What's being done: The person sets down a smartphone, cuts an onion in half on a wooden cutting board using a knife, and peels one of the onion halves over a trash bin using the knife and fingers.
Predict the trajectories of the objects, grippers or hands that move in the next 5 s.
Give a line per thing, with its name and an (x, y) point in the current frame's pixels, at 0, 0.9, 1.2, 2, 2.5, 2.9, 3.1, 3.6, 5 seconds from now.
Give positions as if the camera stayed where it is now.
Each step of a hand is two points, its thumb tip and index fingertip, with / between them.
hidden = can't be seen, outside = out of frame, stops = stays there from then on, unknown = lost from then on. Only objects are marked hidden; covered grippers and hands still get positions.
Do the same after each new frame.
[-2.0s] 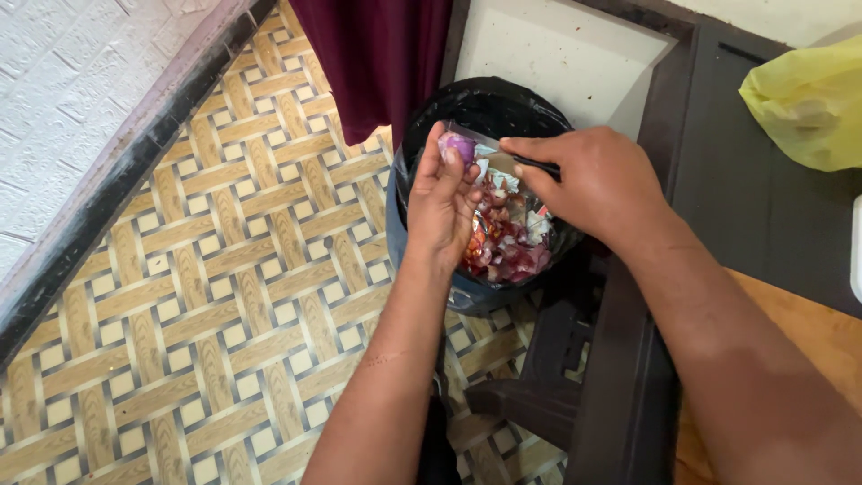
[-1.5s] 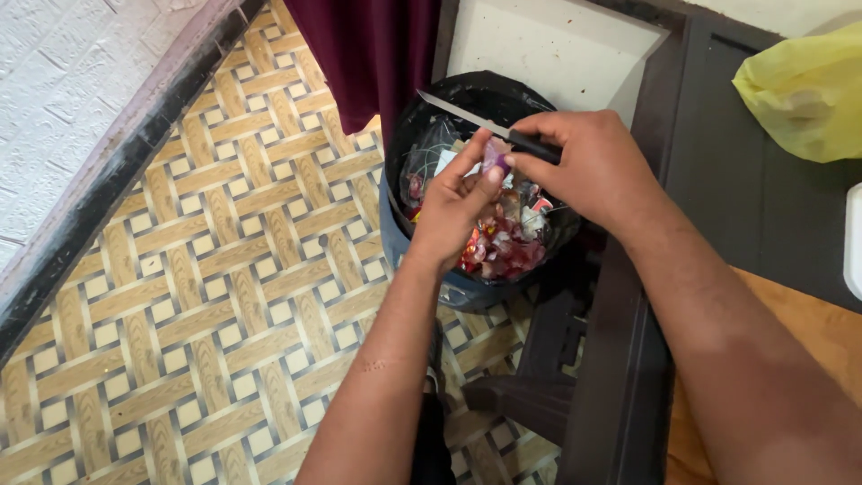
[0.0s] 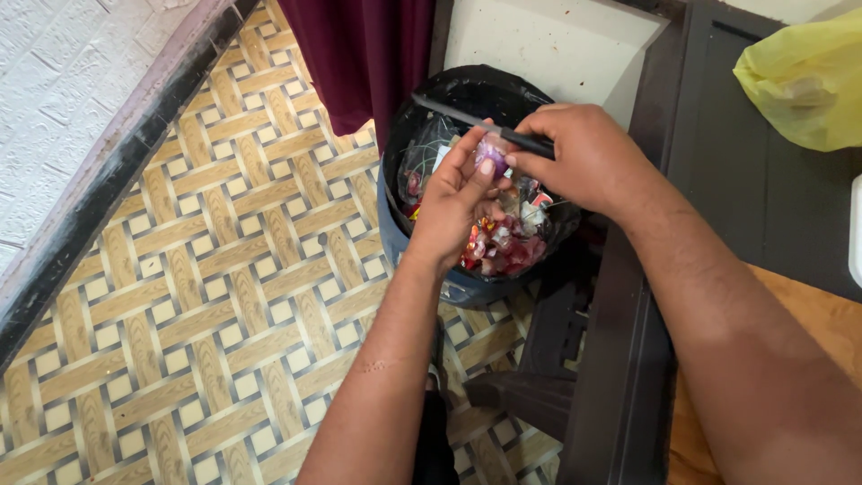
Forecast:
red onion half: (492, 158) (491, 159) (491, 158) (447, 150) (427, 151) (428, 151) (430, 151) (452, 146) (485, 157)
black-handled knife: (488, 127) (518, 104) (496, 120) (493, 123) (491, 159) (490, 160) (486, 159) (494, 129) (494, 123)
left hand: (490, 163)/(487, 125) (478, 162)/(489, 132) (492, 168)/(494, 134) (422, 144)/(445, 127) (401, 148)/(429, 134) (402, 147)/(431, 134) (403, 146)/(434, 137) (434, 144)/(450, 124) (476, 157)/(481, 134)
right hand: (511, 161)/(519, 145) (539, 143)/(534, 126) (514, 157)/(520, 142) (510, 146)/(504, 107) (506, 180)/(493, 158) (506, 180)/(493, 158) (502, 180)/(489, 159) (506, 160)/(511, 120) (516, 161)/(518, 133)

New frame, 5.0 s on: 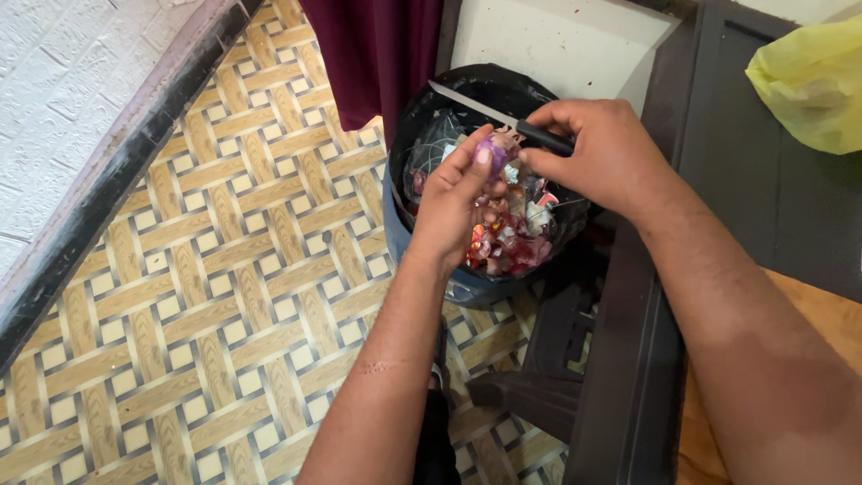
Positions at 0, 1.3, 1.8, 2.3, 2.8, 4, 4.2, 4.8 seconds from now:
red onion half: (496, 152) (472, 152) (486, 152) (436, 148) (431, 145) (440, 143) (439, 141) (500, 150)
black-handled knife: (505, 119) (544, 95) (528, 138) (507, 142) (505, 152) (495, 137) (507, 131) (499, 108)
left hand: (486, 152)/(492, 129) (465, 151)/(470, 131) (504, 163)/(490, 122) (436, 147)/(442, 133) (430, 141)/(441, 130) (433, 142)/(448, 134) (445, 144)/(439, 123) (515, 170)/(496, 121)
right hand: (527, 157)/(529, 129) (556, 134)/(571, 122) (546, 155)/(545, 124) (526, 160)/(518, 134) (526, 171)/(509, 145) (511, 156)/(500, 136) (523, 154)/(517, 125) (520, 141)/(530, 125)

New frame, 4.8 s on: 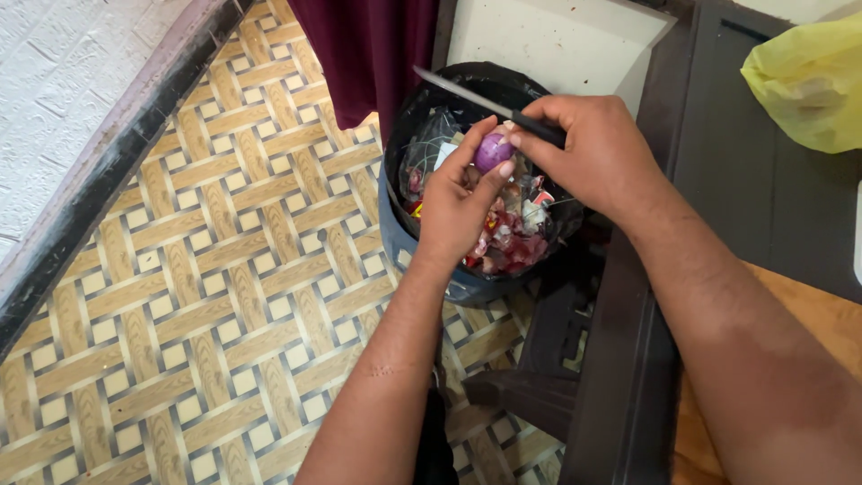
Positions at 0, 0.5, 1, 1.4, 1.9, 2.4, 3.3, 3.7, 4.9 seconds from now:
red onion half: (494, 148) (501, 154) (489, 160) (487, 160) (465, 152) (433, 151) (475, 153) (494, 157) (494, 161)
black-handled knife: (493, 106) (536, 77) (511, 106) (514, 110) (520, 116) (505, 161) (499, 112) (495, 110) (531, 109)
left hand: (509, 169)/(491, 120) (511, 177)/(501, 124) (507, 181)/(494, 137) (506, 179)/(492, 137) (468, 157)/(464, 133) (432, 153)/(438, 140) (485, 165)/(476, 127) (504, 172)/(498, 130) (505, 181)/(495, 141)
right hand: (514, 140)/(524, 124) (548, 116)/(555, 112) (526, 146)/(530, 137) (532, 146)/(544, 141) (531, 138)/(533, 117) (520, 177)/(512, 155) (516, 150)/(525, 125) (517, 146)/(520, 134) (540, 146)/(547, 115)

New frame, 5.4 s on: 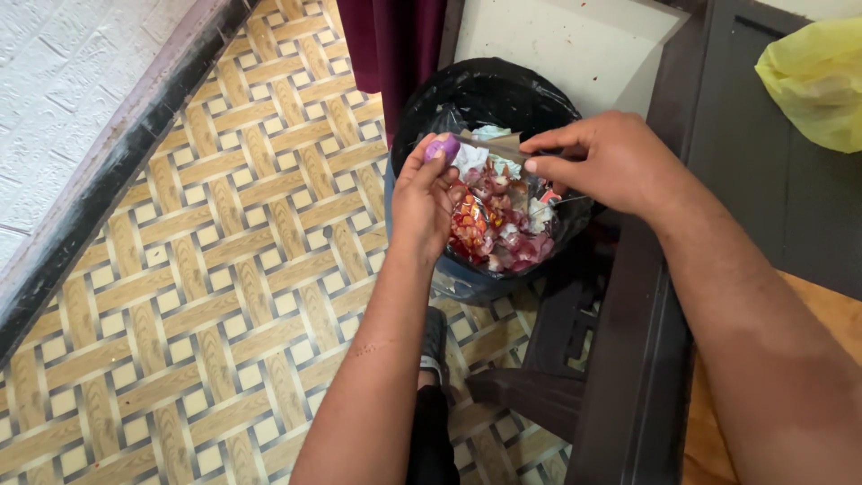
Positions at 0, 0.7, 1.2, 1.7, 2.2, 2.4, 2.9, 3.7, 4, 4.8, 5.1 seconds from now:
red onion half: (442, 148) (442, 150) (457, 153) (445, 150) (454, 147) (493, 157) (504, 164) (506, 164) (490, 160) (503, 161) (505, 160)
black-handled knife: (520, 156) (516, 160) (509, 150) (517, 157) (518, 121) (504, 116) (501, 133) (542, 101) (537, 96) (505, 110) (515, 98)
left hand: (437, 155)/(436, 135) (439, 155)/(441, 138) (454, 158)/(455, 138) (449, 158)/(445, 134) (460, 155)/(451, 128) (503, 171)/(498, 136) (517, 178)/(511, 145) (517, 185)/(512, 142) (506, 175)/(494, 142) (521, 181)/(507, 143) (519, 183)/(507, 145)
right hand: (533, 171)/(525, 150) (527, 174)/(519, 153) (515, 169)/(513, 141) (528, 170)/(526, 144) (525, 149)/(531, 116) (528, 155)/(531, 130) (531, 164)/(534, 143) (564, 139)/(573, 128) (554, 144)/(553, 125) (530, 150)/(538, 141) (537, 136)/(547, 125)

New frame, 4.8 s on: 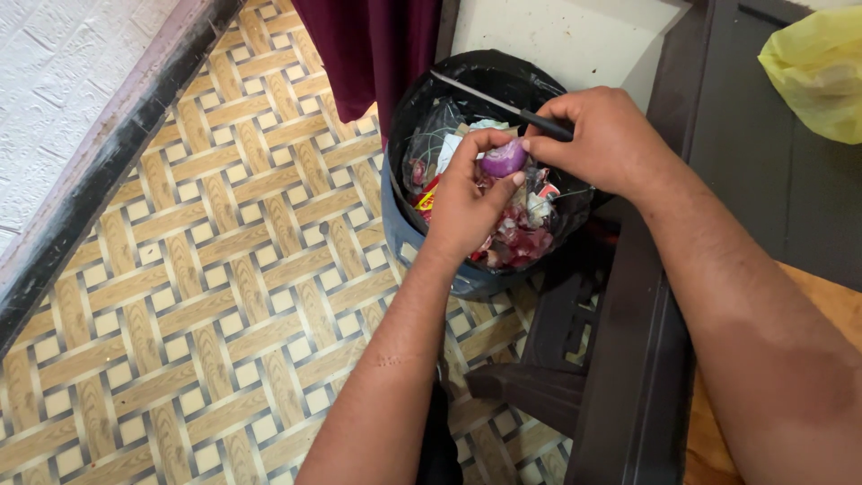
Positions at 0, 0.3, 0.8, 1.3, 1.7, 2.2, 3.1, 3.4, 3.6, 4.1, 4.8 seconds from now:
red onion half: (504, 158) (506, 157) (491, 149) (437, 149) (439, 149) (448, 139) (447, 134) (460, 137) (475, 134) (485, 140) (484, 139)
black-handled knife: (505, 106) (516, 94) (535, 91) (507, 154) (507, 153) (515, 126) (491, 142) (494, 133) (507, 126) (513, 82) (518, 70)
left hand: (522, 178)/(507, 140) (519, 180)/(507, 142) (506, 169)/(490, 126) (456, 152)/(442, 131) (455, 153)/(439, 139) (460, 148)/(443, 132) (458, 143)/(441, 128) (473, 148)/(453, 128) (486, 152)/(468, 123) (480, 158)/(482, 125) (472, 153)/(477, 120)
right hand: (531, 147)/(538, 137) (538, 133)/(548, 122) (549, 134)/(548, 98) (530, 182)/(506, 147) (530, 184)/(502, 150) (529, 157)/(515, 119) (508, 163)/(492, 137) (507, 151)/(498, 125) (518, 140)/(511, 115) (513, 129)/(511, 120) (526, 122)/(519, 119)

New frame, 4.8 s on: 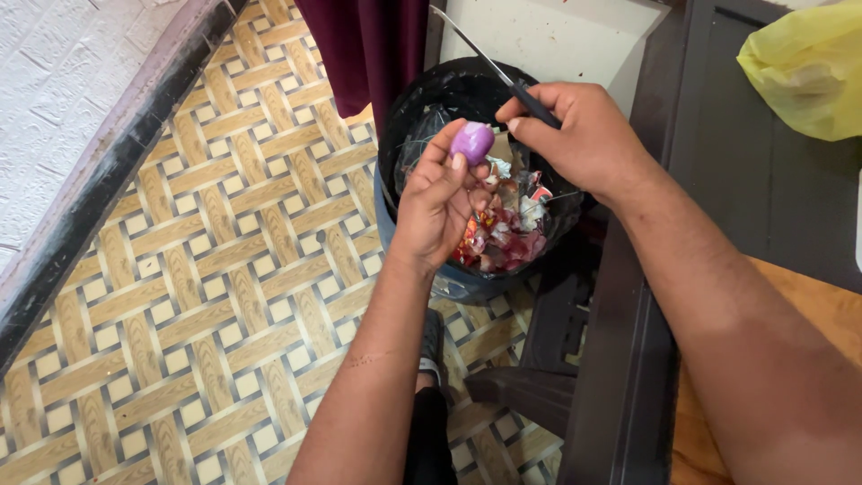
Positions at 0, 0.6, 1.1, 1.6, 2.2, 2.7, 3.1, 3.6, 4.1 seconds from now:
red onion half: (471, 141) (481, 144) (460, 142) (473, 146) (467, 146) (438, 148) (442, 141) (449, 107) (458, 81)
black-handled knife: (501, 73) (488, 88) (490, 88) (483, 95) (478, 107) (549, 101) (587, 62) (497, 101) (509, 80)
left hand: (460, 156)/(463, 123) (474, 161)/(473, 124) (432, 140)/(455, 114) (441, 137)/(476, 122) (435, 136)/(470, 122) (436, 147)/(435, 130) (431, 135)/(450, 139) (455, 122)/(455, 95) (465, 91)/(463, 66)
right hand: (511, 124)/(505, 121) (509, 130)/(515, 137) (514, 134)/(507, 126) (497, 145)/(499, 136) (498, 152)/(503, 150) (553, 139)/(556, 128) (579, 83)/(584, 62) (510, 131)/(520, 145) (527, 114)/(518, 105)

